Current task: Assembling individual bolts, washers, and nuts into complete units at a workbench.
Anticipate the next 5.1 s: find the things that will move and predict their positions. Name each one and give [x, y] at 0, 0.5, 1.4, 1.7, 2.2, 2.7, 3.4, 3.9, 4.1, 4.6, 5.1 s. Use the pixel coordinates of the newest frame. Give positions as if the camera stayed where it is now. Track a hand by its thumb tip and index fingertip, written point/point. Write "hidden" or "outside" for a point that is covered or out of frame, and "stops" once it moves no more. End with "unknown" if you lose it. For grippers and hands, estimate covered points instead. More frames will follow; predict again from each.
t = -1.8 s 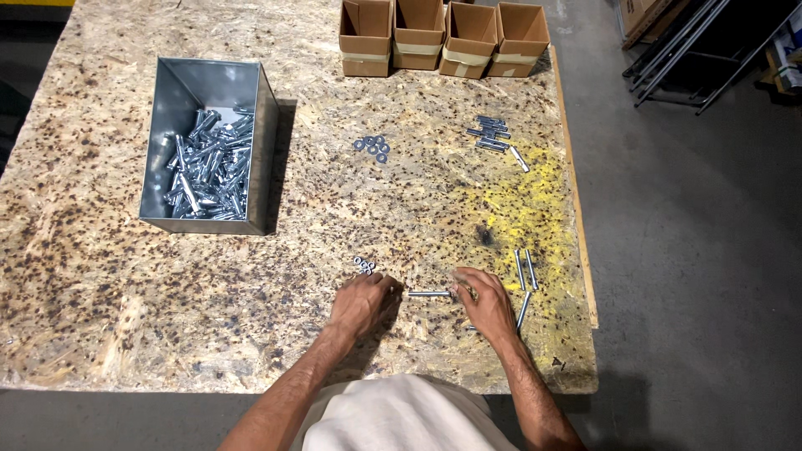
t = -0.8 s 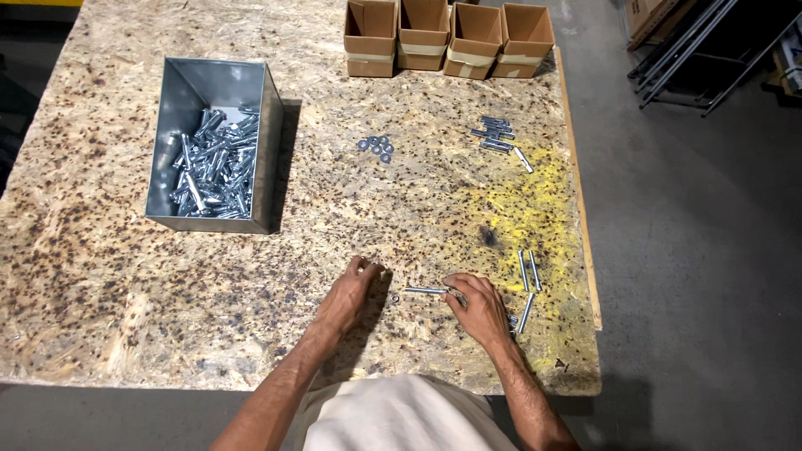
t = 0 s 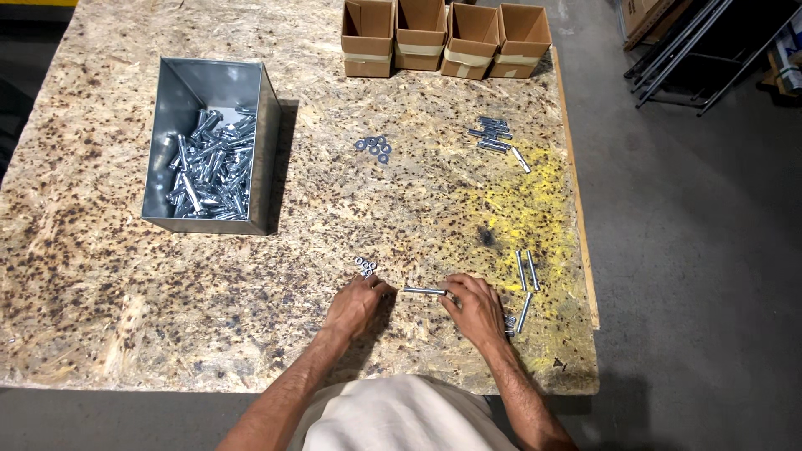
long steel bolt: [426, 291] [425, 292] [427, 293] [425, 295] [426, 296] [425, 297] [430, 293] [429, 286] [435, 282] [489, 264] [492, 261]
left hand: [372, 311]/[381, 296] [377, 310]/[379, 295] [373, 308]/[378, 292] [373, 308]/[376, 293] [364, 306]/[372, 298] [360, 302]/[369, 294] [360, 305]/[368, 294] [361, 305]/[370, 290] [367, 303]/[377, 287] [451, 203]/[460, 194] [473, 170]/[488, 151]
right hand: [442, 301]/[442, 290] [442, 300]/[444, 290] [443, 302]/[444, 292] [442, 302]/[444, 290] [439, 306]/[442, 295] [437, 305]/[438, 295] [444, 299]/[446, 294] [442, 293]/[446, 289] [446, 290]/[446, 285] [496, 275]/[496, 269] [500, 273]/[500, 266]

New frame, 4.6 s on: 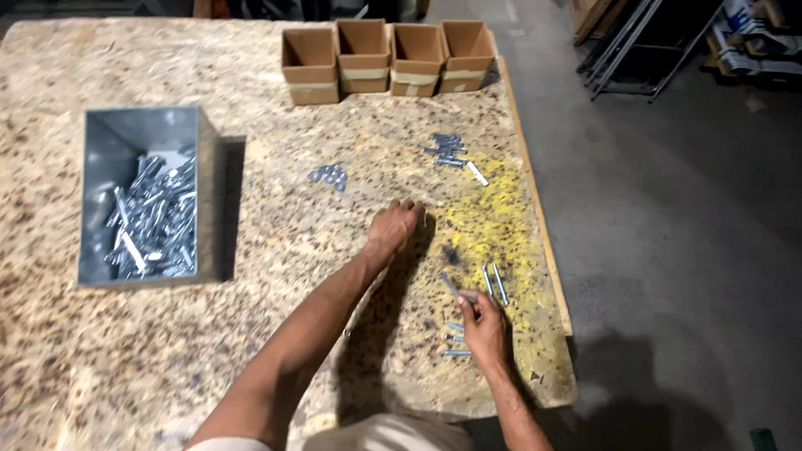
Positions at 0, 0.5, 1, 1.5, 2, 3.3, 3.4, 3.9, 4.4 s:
long steel bolt: [454, 288] [458, 281] [456, 280] [466, 264] [427, 275] [405, 306] [403, 307] [393, 310] [391, 310]
metal anchor sleeve: [449, 164] [449, 164] [454, 165] [458, 194] [403, 266] [395, 304] [393, 306] [386, 311] [386, 311]
left hand: [411, 226]/[420, 216] [431, 189]/[444, 168] [439, 178]/[437, 173] [446, 197]/[446, 193] [402, 275]/[400, 267] [352, 333]/[361, 325] [357, 317]/[362, 309] [370, 311]/[370, 299] [368, 313]/[369, 297]
right hand: [461, 299]/[460, 292] [466, 293]/[466, 286] [466, 293]/[466, 286] [479, 283]/[481, 276] [441, 289]/[441, 279] [414, 320]/[411, 305] [413, 322]/[409, 307] [404, 323]/[401, 311] [403, 319]/[401, 307]

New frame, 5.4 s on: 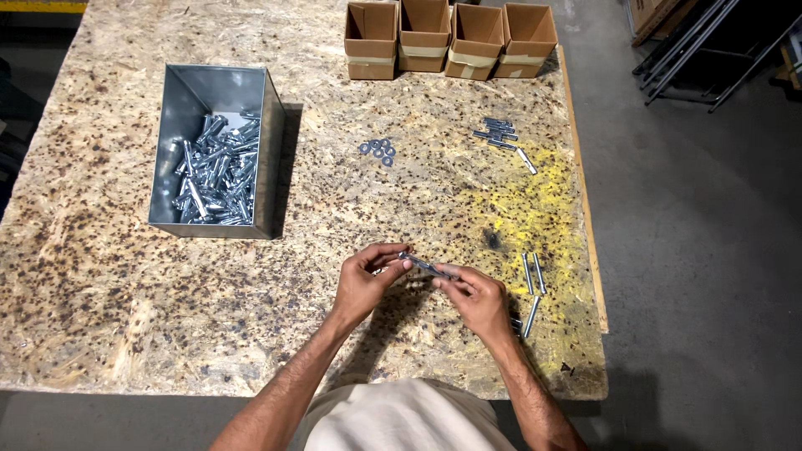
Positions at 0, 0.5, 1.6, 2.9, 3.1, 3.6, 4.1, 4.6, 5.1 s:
long steel bolt: [427, 267] [438, 265] [454, 258] [455, 257] [458, 255] [466, 257] [452, 269] stops
metal anchor sleeve: [425, 266] [434, 263] [450, 255] [454, 256] [460, 257] [467, 261] [452, 270] stops
small hex nut: [403, 256] [401, 271] [409, 278] hidden hidden hidden [439, 256] [431, 257] [442, 264]
flat steel washer: [387, 162] [387, 162] [393, 157] [447, 244] [454, 243] [461, 247] [441, 258] [435, 258] [443, 265]
left hand: [408, 267]/[402, 247] [400, 271]/[401, 262] [393, 163]/[387, 162] [442, 257]/[447, 234] [425, 238]/[432, 220] [393, 289]/[403, 288] [436, 260]/[438, 249] [432, 264]/[435, 251] [419, 267]/[438, 263]
right hand: [440, 286]/[441, 269] [452, 283]/[452, 268] [468, 273]/[468, 262] [462, 275]/[462, 258] [466, 273]/[466, 256] [471, 277]/[471, 262] [463, 282]/[461, 266] stops

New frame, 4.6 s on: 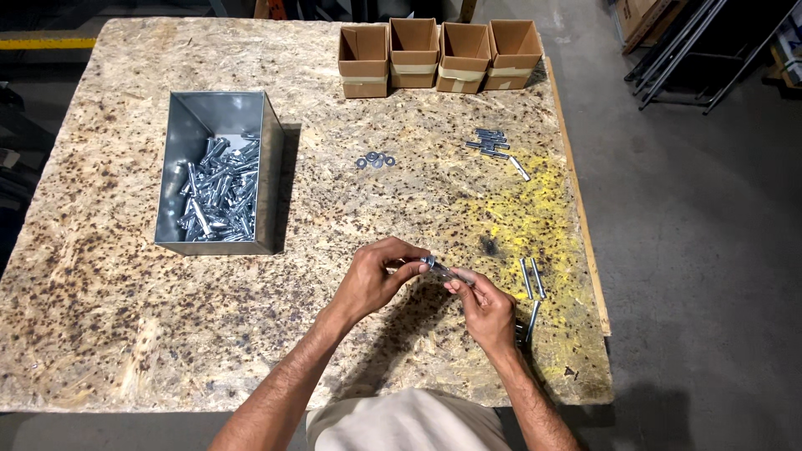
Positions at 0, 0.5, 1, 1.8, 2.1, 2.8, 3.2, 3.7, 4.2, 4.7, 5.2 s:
long steel bolt: [446, 272] [448, 277] [446, 272] [435, 272] [435, 269] [432, 269] [434, 273] [430, 271] [427, 270] stops
metal anchor sleeve: [446, 272] [448, 277] [444, 271] [433, 270] [432, 269] [434, 269] [432, 273] [433, 272] [429, 270] stops
small hex nut: [425, 261] [434, 266] [428, 258] [413, 264] [412, 262] [409, 265] [417, 263] [406, 267] [402, 267] [402, 261] [400, 270]
flat steel washer: [431, 263] [438, 269] [431, 262] [417, 266] [416, 265] [416, 266] [420, 266] [413, 268] [409, 268] [407, 263] [406, 271]
left hand: [427, 268]/[429, 256] [413, 271]/[431, 266] [401, 266]/[425, 266] [409, 266]/[412, 262] [407, 264]/[411, 255] [410, 276]/[413, 258] [414, 269]/[417, 258] [411, 278]/[412, 252] [407, 274]/[409, 256] [397, 264]/[399, 251] [407, 279]/[406, 254]
right hand: [460, 284]/[457, 269] [454, 285]/[452, 270] [455, 283]/[454, 268] [451, 283]/[448, 272] [452, 281]/[448, 269] [451, 282]/[457, 263] [449, 285]/[446, 275] [449, 285]/[451, 266] [452, 279]/[451, 265] [441, 284]/[443, 268] [447, 285]/[445, 271]

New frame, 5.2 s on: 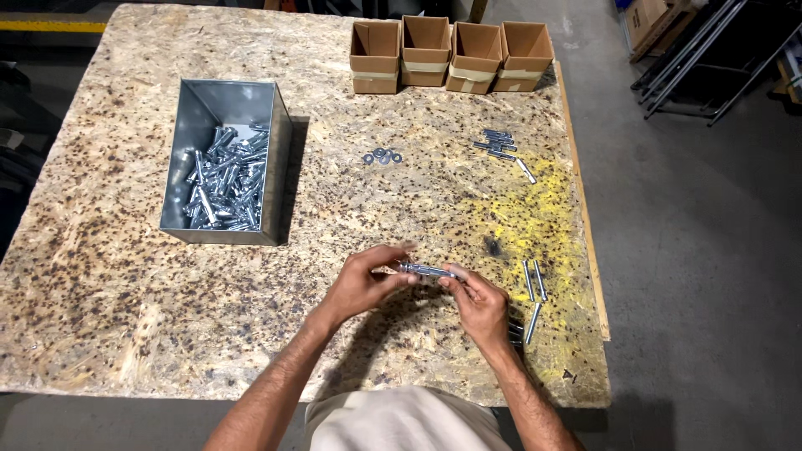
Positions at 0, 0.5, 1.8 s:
long steel bolt: [427, 271] [332, 192] hidden
metal anchor sleeve: [430, 271] [337, 188] hidden
small hex nut: [405, 267] [314, 204] hidden
flat steel washer: [410, 268] [319, 200] hidden
left hand: [411, 276]/[411, 251] [332, 220]/[325, 204] [342, 240]/[350, 225]
right hand: [450, 284]/[449, 269] [461, 273]/[456, 257] [454, 314]/[439, 303]

